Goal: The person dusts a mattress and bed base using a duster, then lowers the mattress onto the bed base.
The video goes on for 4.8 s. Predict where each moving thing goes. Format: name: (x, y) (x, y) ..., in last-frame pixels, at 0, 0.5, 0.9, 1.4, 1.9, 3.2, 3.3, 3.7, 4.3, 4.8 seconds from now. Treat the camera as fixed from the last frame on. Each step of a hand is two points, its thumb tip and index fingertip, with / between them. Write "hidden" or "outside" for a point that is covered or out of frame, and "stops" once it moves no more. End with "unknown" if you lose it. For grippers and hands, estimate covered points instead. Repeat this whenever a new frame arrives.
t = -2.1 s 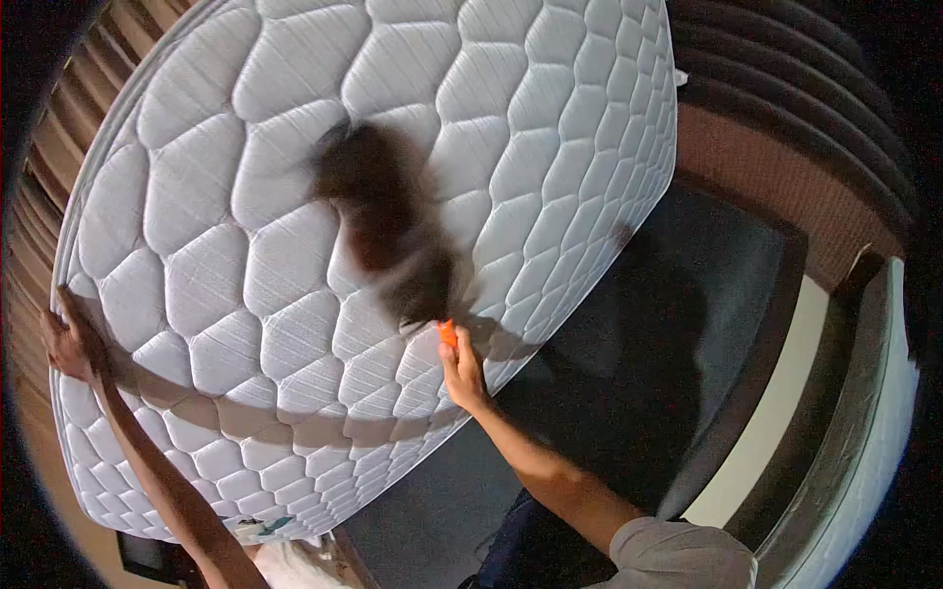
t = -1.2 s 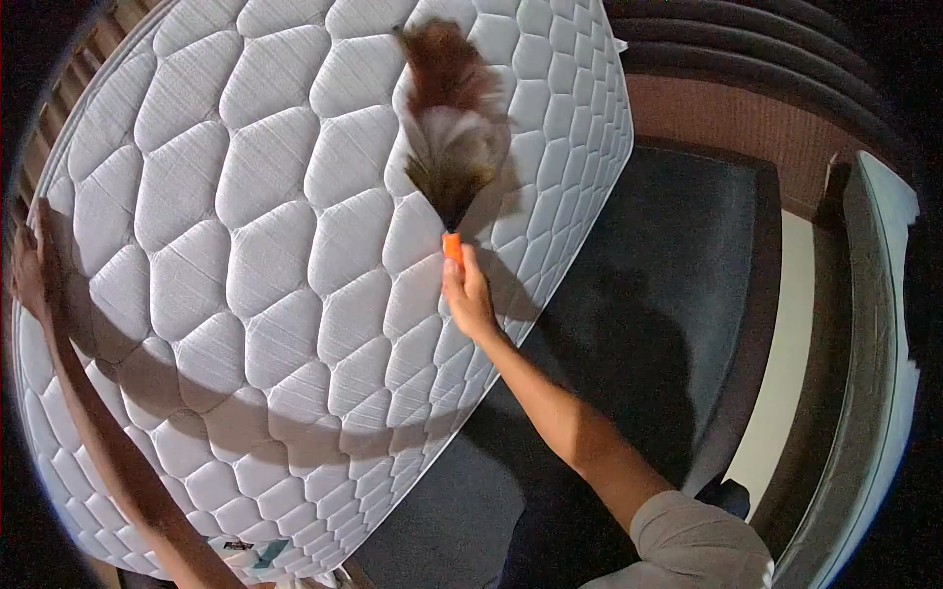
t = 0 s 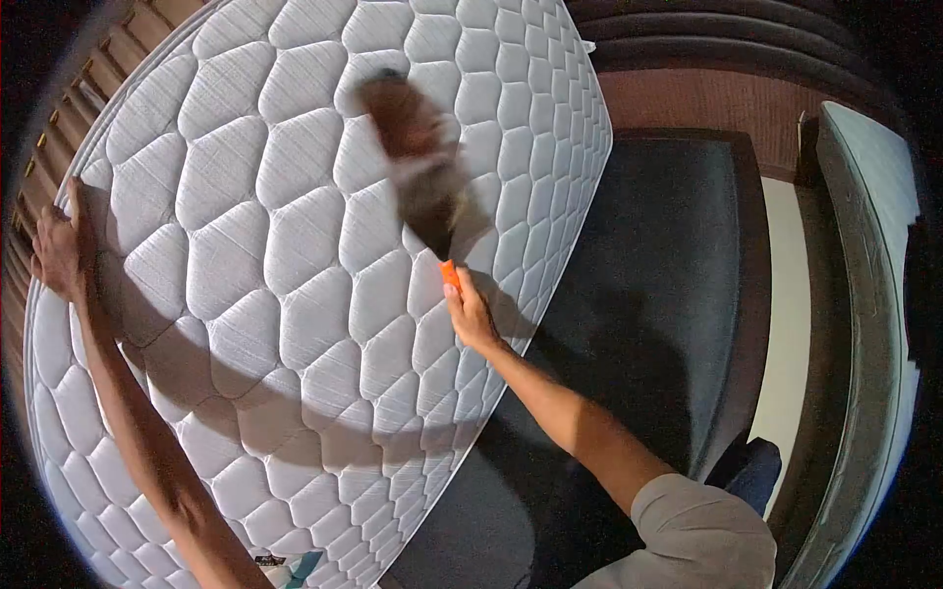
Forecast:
feather duster with orange handle: (424, 180) (453, 194) (480, 197) (485, 206) (499, 220) (546, 295) (550, 322) (517, 134) (275, 72) (241, 85)
right hand: (453, 281)/(453, 274) (464, 296)/(467, 283) (479, 295)/(481, 284) (491, 300)/(491, 292) (498, 311)/(498, 302) (523, 351)/(524, 347) (524, 354)/(518, 354) (476, 244)/(482, 231) (322, 181)/(324, 178) (302, 201)/(305, 191)

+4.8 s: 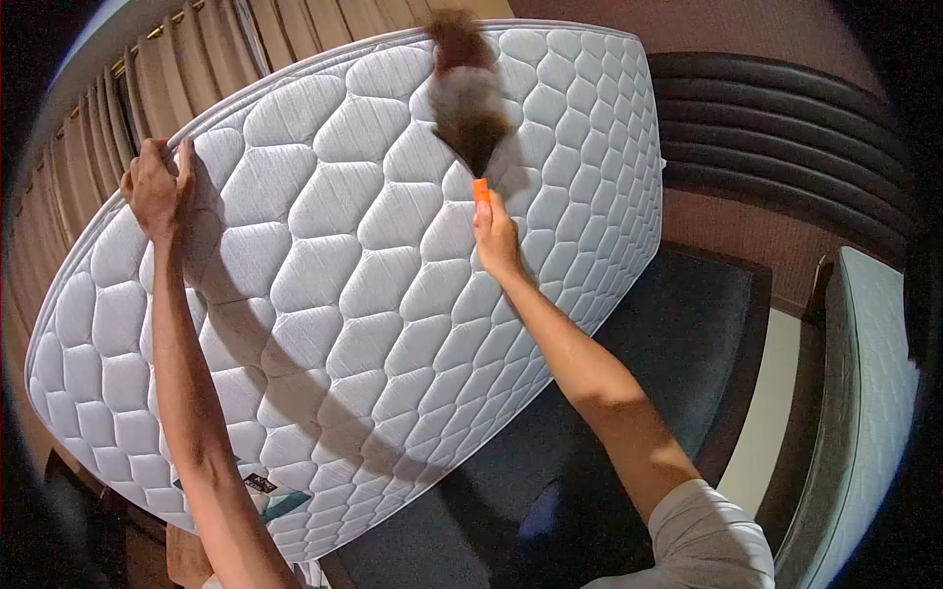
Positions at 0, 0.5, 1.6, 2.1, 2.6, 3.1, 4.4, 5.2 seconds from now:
feather duster with orange handle: (469, 106) (425, 128) (475, 180) (472, 207) (437, 228) (470, 220) (476, 298) (513, 332)
left hand: (184, 140)/(162, 144) (184, 138)/(161, 143) (184, 140)/(160, 142) (182, 139)/(157, 137) (238, 200)/(221, 172) (503, 462)/(527, 384) (171, 167)/(134, 147) (168, 172)/(132, 154)
right hand: (478, 205)/(475, 199) (471, 227)/(467, 221) (488, 282)/(485, 277) (493, 302)/(492, 299) (482, 311)/(484, 306) (488, 307)/(486, 304) (490, 373)/(493, 369) (494, 398)/(497, 398)

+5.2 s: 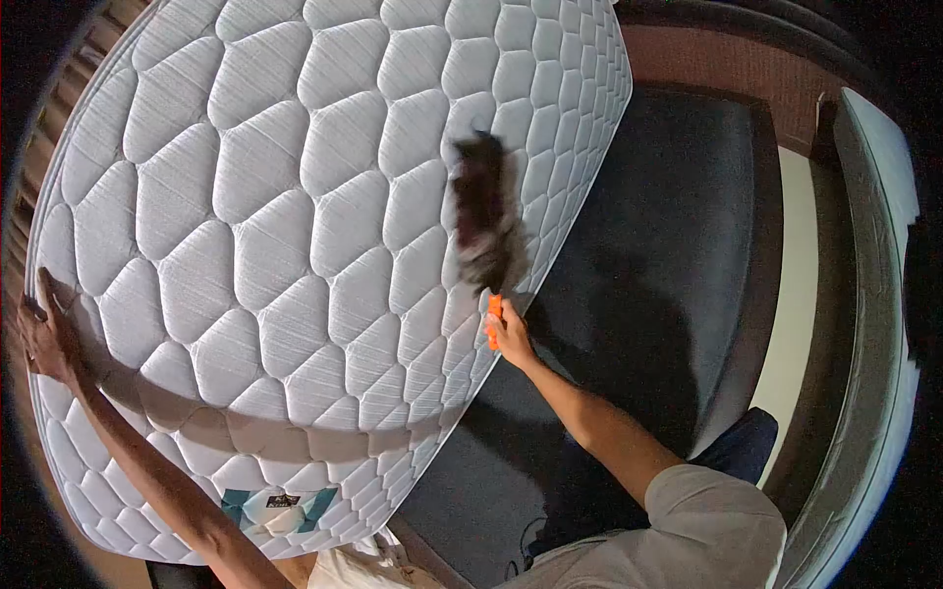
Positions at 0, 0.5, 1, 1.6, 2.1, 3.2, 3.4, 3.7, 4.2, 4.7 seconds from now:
feather duster with orange handle: (486, 228) (507, 245) (540, 267) (175, 174) (178, 103) (281, 187) (346, 190) (333, 225) (368, 211) (416, 225)
left hand: (51, 278)/(25, 290) (43, 286)/(21, 287) (49, 284)/(25, 296) (22, 315)/(24, 305) (27, 335)/(32, 354) (30, 331)/(32, 347) (30, 331)/(34, 347) (31, 332)/(30, 344) (34, 329)/(26, 333) (31, 330)/(23, 336)
right hand: (488, 315)/(492, 313) (487, 326)/(490, 325) (495, 326)/(492, 330) (312, 191)/(309, 171) (252, 221)/(251, 197) (349, 311)/(350, 292) (374, 325)/(375, 309) (391, 338)/(392, 316) (408, 327)/(410, 311) (426, 335)/(427, 322)

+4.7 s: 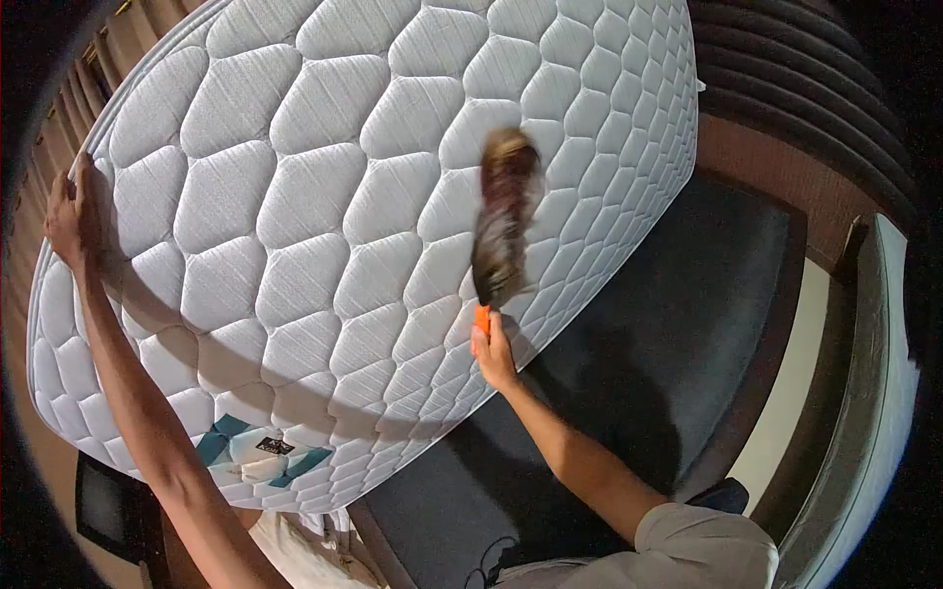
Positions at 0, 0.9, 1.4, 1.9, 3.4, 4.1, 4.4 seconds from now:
feather duster with orange handle: (501, 228) (457, 290) (505, 296) (537, 314) (307, 128) (296, 117) (269, 114)
left hand: (81, 162)/(65, 167) (80, 169)/(65, 162) (75, 175)/(66, 156) (84, 150)/(71, 185) (93, 165)/(85, 167) (82, 156)/(75, 168) (95, 160)/(88, 177)
right hand: (479, 328)/(482, 317) (480, 360)/(488, 351) (475, 372)/(481, 366) (480, 373)/(484, 370) (382, 176)/(392, 161) (305, 241)/(317, 226) (256, 268)/(271, 248)

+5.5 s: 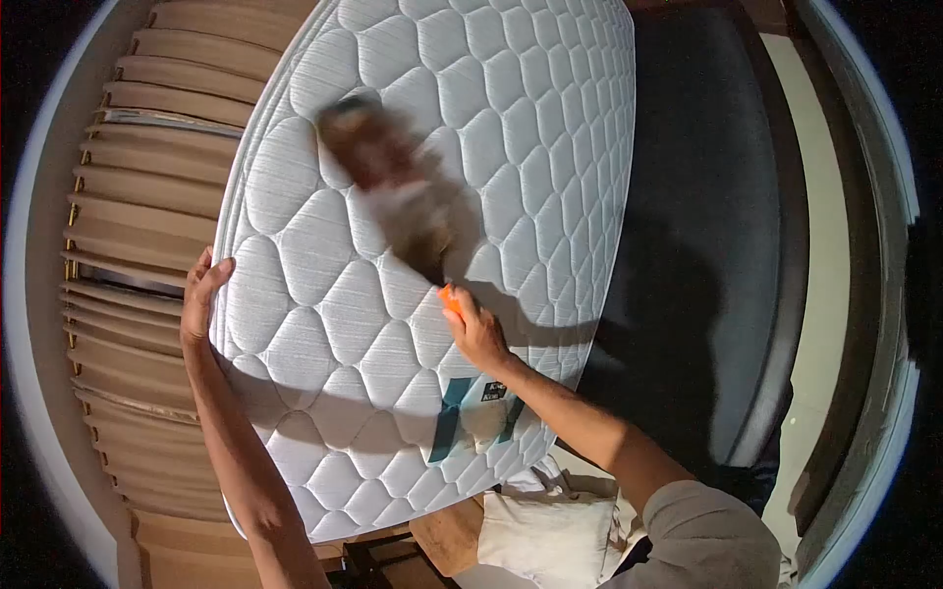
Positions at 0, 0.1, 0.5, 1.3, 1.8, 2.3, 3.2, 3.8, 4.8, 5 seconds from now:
feather duster with orange handle: (398, 199) (386, 235) (457, 211) (495, 204) (529, 205) (533, 215) (563, 229) (607, 278) (336, 289) (323, 279)
left hand: (226, 261)/(229, 252) (224, 261)/(229, 253) (220, 261)/(229, 258) (217, 260)/(225, 257) (201, 265)/(210, 261) (177, 270)/(192, 263) unknown
right hand: (450, 307)/(457, 289) (461, 303)/(469, 286) (479, 316)/(484, 300) (505, 300)/(509, 289) (526, 297)/(531, 287) (535, 305)/(540, 293) (565, 305)/(565, 302) (589, 305)/(584, 308) (411, 340)/(416, 326) (399, 355)/(405, 339)

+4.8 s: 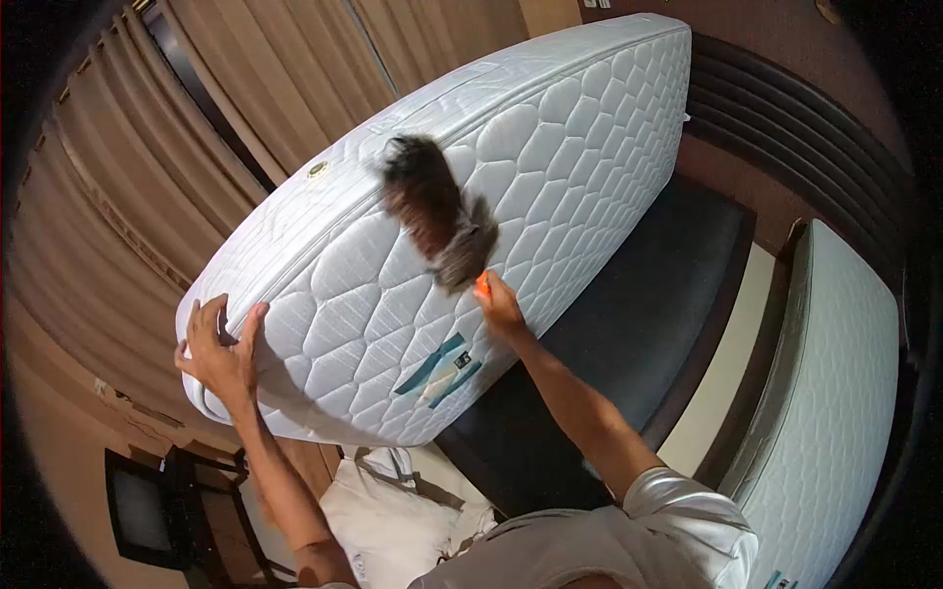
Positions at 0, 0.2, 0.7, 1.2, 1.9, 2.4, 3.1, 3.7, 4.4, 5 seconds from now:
feather duster with orange handle: (445, 221) (453, 209) (450, 233) (461, 261) (498, 262) (442, 305) (480, 299) (501, 319) (520, 329) (516, 360)
left hand: (261, 306)/(227, 296) (256, 306)/(223, 302) (243, 315)/(226, 307) (242, 313)/(228, 306) (246, 312)/(234, 303) (251, 314)/(236, 302) (245, 312)/(228, 306) (234, 312)/(212, 307) (219, 314)/(193, 301) (237, 316)/(223, 314)
right hand: (478, 289)/(485, 282) (471, 293)/(479, 285) (456, 317)/(461, 303) (462, 335)/(467, 322) (474, 339)/(482, 333) (475, 344)/(484, 338) (490, 354)/(500, 348) (492, 365)/(499, 360) (488, 371)/(494, 370) (494, 369)/(485, 371)

